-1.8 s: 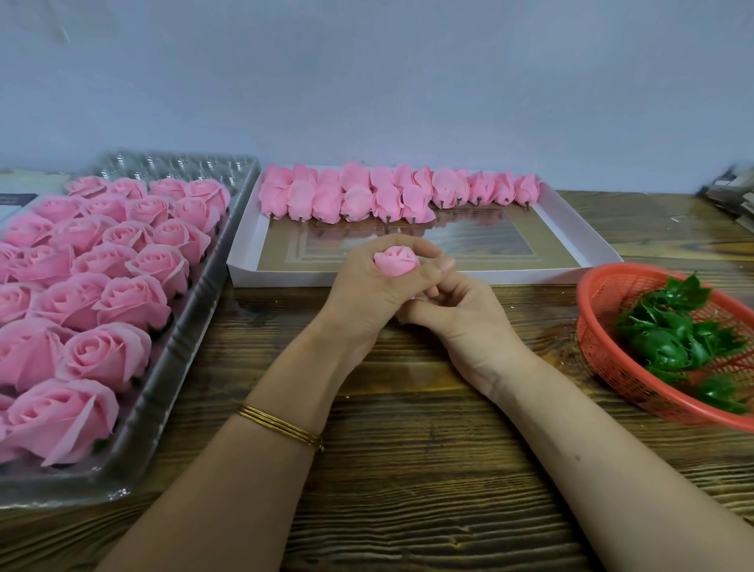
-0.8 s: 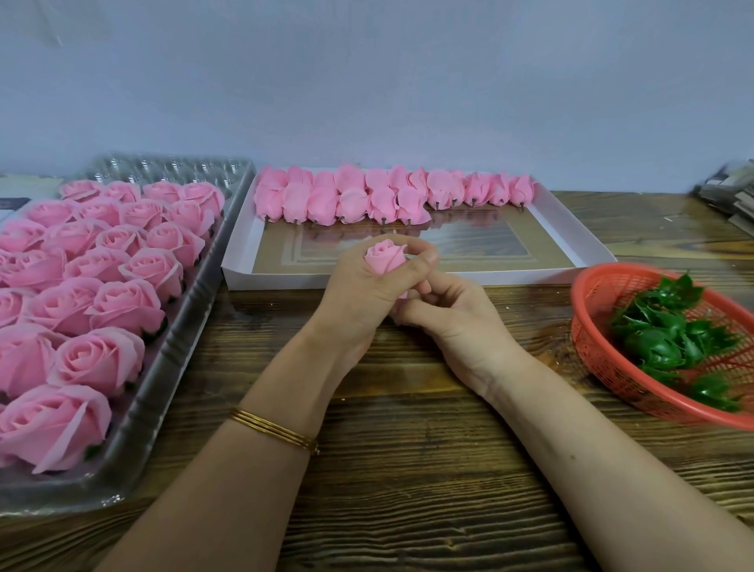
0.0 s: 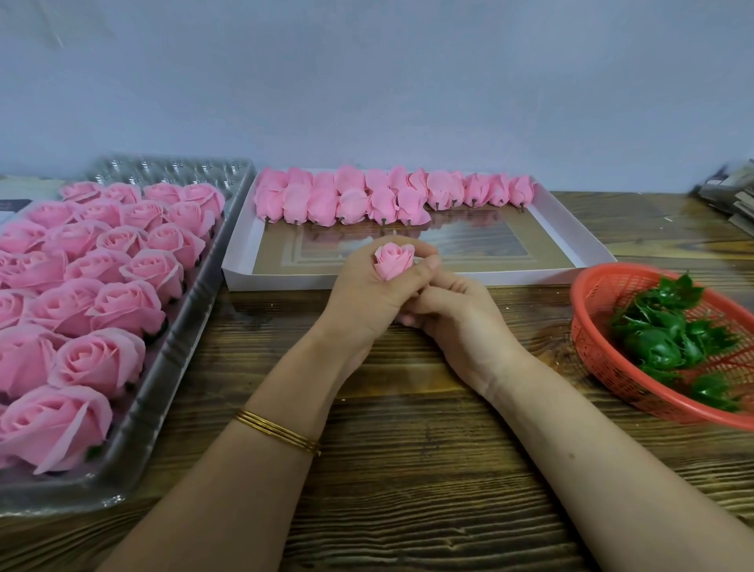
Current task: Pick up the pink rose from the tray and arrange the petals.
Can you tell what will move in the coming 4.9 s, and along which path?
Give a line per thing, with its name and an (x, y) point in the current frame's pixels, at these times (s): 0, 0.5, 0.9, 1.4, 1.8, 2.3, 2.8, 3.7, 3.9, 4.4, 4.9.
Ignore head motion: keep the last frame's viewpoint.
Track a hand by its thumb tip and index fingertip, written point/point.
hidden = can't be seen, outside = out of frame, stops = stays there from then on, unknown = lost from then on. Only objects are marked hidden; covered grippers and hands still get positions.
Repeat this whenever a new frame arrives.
pink rose: (394, 261) (408, 275) (411, 279) (412, 282) (405, 270) (386, 254) (392, 256) (387, 255) (390, 256) (392, 265) (400, 281)
left hand: (436, 261)/(434, 257) (436, 282)/(435, 280) (445, 286)/(424, 293) (446, 287)/(432, 304) (435, 264)/(425, 298) (422, 241)/(411, 259) (436, 256)/(428, 274) (429, 245)/(435, 262) (437, 251)/(436, 275) (432, 269)/(426, 260) (431, 280)/(429, 285)
right hand: (400, 308)/(383, 297) (418, 262)/(413, 262) (413, 267)/(406, 265) (415, 274)/(404, 276) (428, 259)/(417, 281) (384, 307)/(396, 282) (392, 311)/(383, 285) (382, 310)/(383, 282) (389, 312)/(390, 289) (428, 273)/(400, 260) (410, 273)/(402, 272)

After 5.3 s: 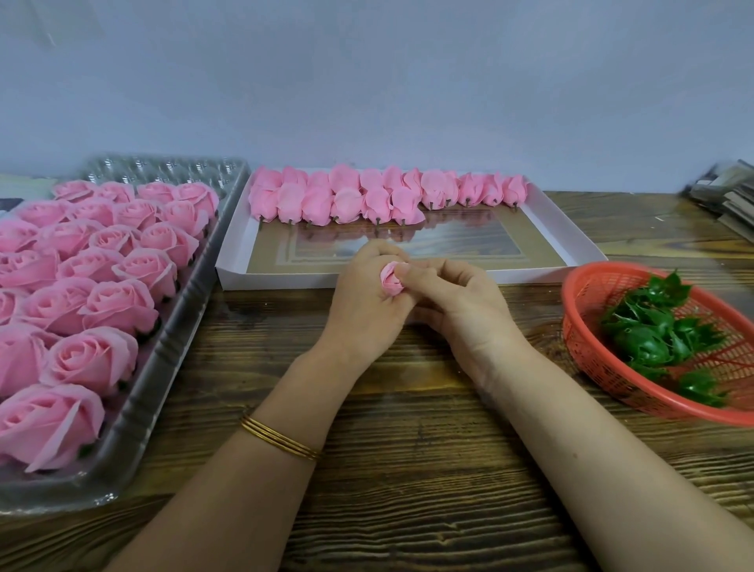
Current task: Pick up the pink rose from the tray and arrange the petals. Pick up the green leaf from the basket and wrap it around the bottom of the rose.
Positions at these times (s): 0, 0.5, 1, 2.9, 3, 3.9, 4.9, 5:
pink rose: (391, 278) (391, 271) (390, 271) (389, 270) (389, 270) (355, 248) (361, 251) (362, 251)
green leaf calyx: hidden hidden hidden hidden (695, 260) (430, 298) (388, 294) (388, 294)
left hand: (422, 275)/(420, 285) (422, 257)/(395, 292) (423, 257)/(393, 291) (421, 260)/(400, 293) (420, 260)/(401, 293) (393, 225)/(404, 264) (396, 219)/(402, 265) (398, 217)/(401, 266)
right hand: (394, 272)/(397, 278) (560, 203)/(563, 190) (656, 297)/(657, 281) unknown

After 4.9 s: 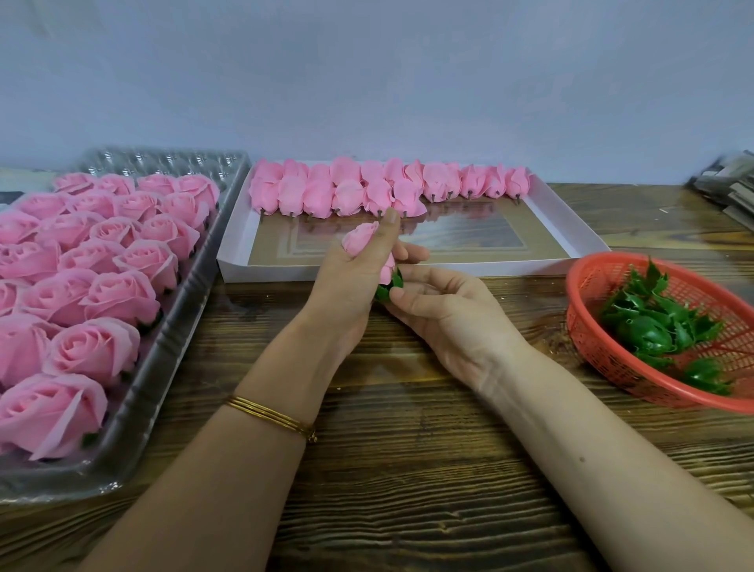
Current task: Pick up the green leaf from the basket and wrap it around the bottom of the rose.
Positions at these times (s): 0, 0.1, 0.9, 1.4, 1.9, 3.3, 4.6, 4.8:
pink rose: (363, 242) (363, 242) (369, 242) (364, 241) (364, 241) (369, 244) (380, 250) (382, 251)
left hand: (398, 209)/(404, 255) (400, 207)/(403, 256) (402, 212)/(410, 262) (394, 210)/(402, 256) (394, 211)/(403, 257) (402, 217)/(410, 262) (405, 220)/(434, 236) (403, 220)/(435, 235)
right hand: (389, 299)/(377, 276) (389, 297)/(383, 272) (388, 304)/(389, 277) (397, 288)/(386, 271) (390, 297)/(390, 271) (385, 303)/(390, 278) (397, 290)/(391, 267) (398, 291)/(396, 268)

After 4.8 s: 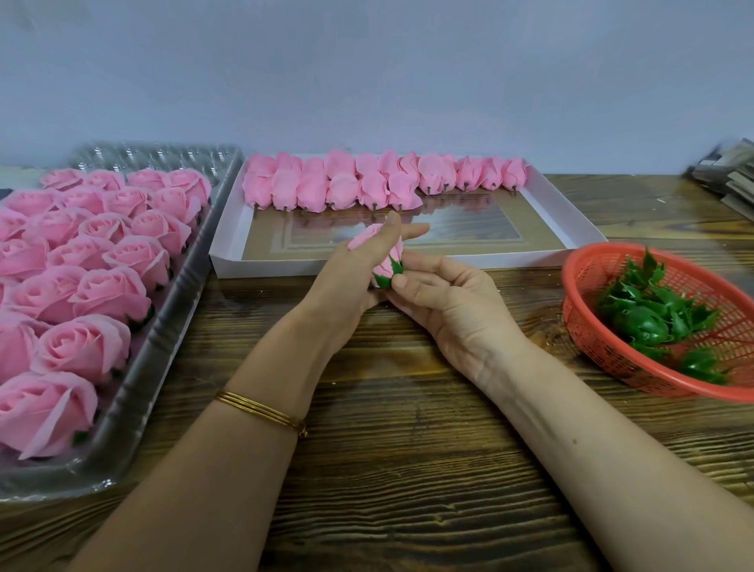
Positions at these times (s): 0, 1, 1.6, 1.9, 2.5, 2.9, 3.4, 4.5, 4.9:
pink rose: (376, 244) (380, 245) (380, 246) (381, 247) (393, 236) (387, 243) (386, 242) (410, 273) (419, 262)
green leaf calyx: (388, 276) (387, 278) (389, 278) (389, 279) (390, 268) (391, 261) hidden hidden hidden
left hand: (397, 212)/(430, 228) (400, 216)/(436, 232) (397, 213)/(436, 228) (406, 213)/(443, 233) (434, 249)/(424, 244) (443, 270)/(441, 264) (428, 248)/(433, 254) (445, 284)/(460, 275) (440, 292)/(445, 292)
right hand: (392, 285)/(390, 261) (388, 291)/(386, 262) (391, 288)/(380, 266) (394, 288)/(381, 257) (396, 272)/(393, 250) (385, 286)/(392, 251) (385, 285)/(378, 260) (405, 250)/(397, 251) (399, 265)/(394, 244)

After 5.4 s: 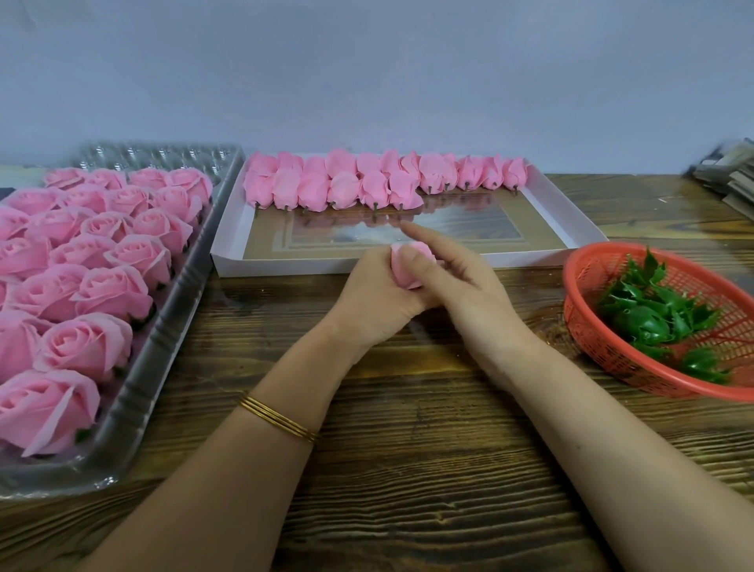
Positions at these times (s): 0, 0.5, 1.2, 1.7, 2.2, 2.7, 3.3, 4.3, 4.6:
pink rose: (411, 264) (432, 273) (417, 267) (428, 269) (421, 267) (415, 279) (410, 262) (404, 260) (400, 256)
left hand: (446, 287)/(443, 281) (444, 290)/(454, 293) (452, 298)/(445, 274) (445, 307)/(451, 288) (441, 300)/(443, 292) (446, 293)/(465, 284) (427, 282)/(433, 280) (421, 278)/(425, 287) (427, 274)/(423, 282)
right hand: (400, 252)/(394, 225) (392, 260)/(382, 250) (413, 238)/(411, 221) (394, 261)/(380, 250) (385, 272)/(383, 232) (400, 248)/(397, 247) (377, 269)/(389, 229) (381, 269)/(394, 225) (385, 268)/(396, 233)

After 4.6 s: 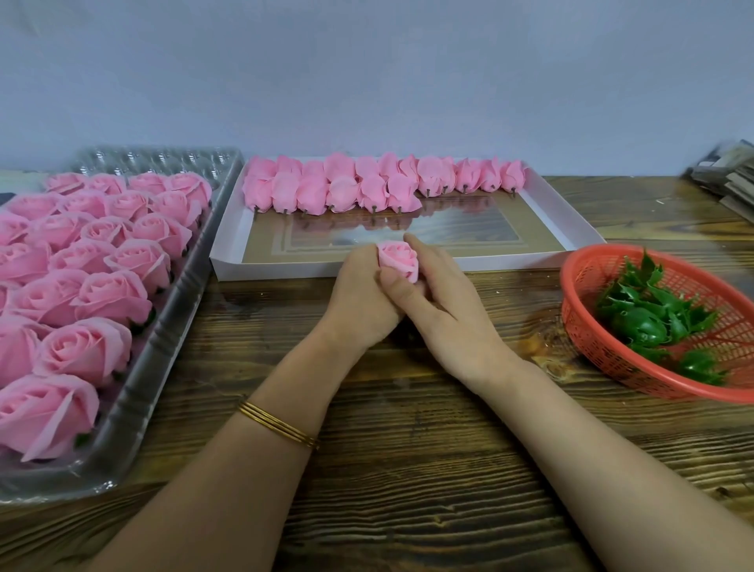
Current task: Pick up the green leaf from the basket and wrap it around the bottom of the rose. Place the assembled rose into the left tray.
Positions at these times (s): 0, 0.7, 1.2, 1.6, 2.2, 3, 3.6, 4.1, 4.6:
pink rose: (398, 259) (380, 242) (387, 245) (390, 246) (394, 237) (399, 259) (394, 261) (312, 129) hidden
green leaf calyx: hidden hidden hidden hidden (410, 272) hidden hidden (314, 176) (89, 120)
left hand: (425, 277)/(421, 285) (429, 257)/(410, 264) (439, 257)/(421, 262) (436, 263)/(424, 271) (433, 239)/(396, 182) (411, 257)/(391, 253) (397, 265)/(393, 258) (328, 143)/(324, 145) (94, 98)/(82, 106)
right hand: (383, 271)/(394, 237) (389, 290)/(379, 264) (389, 285)/(372, 259) (389, 292)/(377, 262) (393, 283)/(384, 255) (386, 305)/(377, 272) (380, 307)/(389, 266) (387, 299)/(389, 271) (390, 299)/(384, 274)

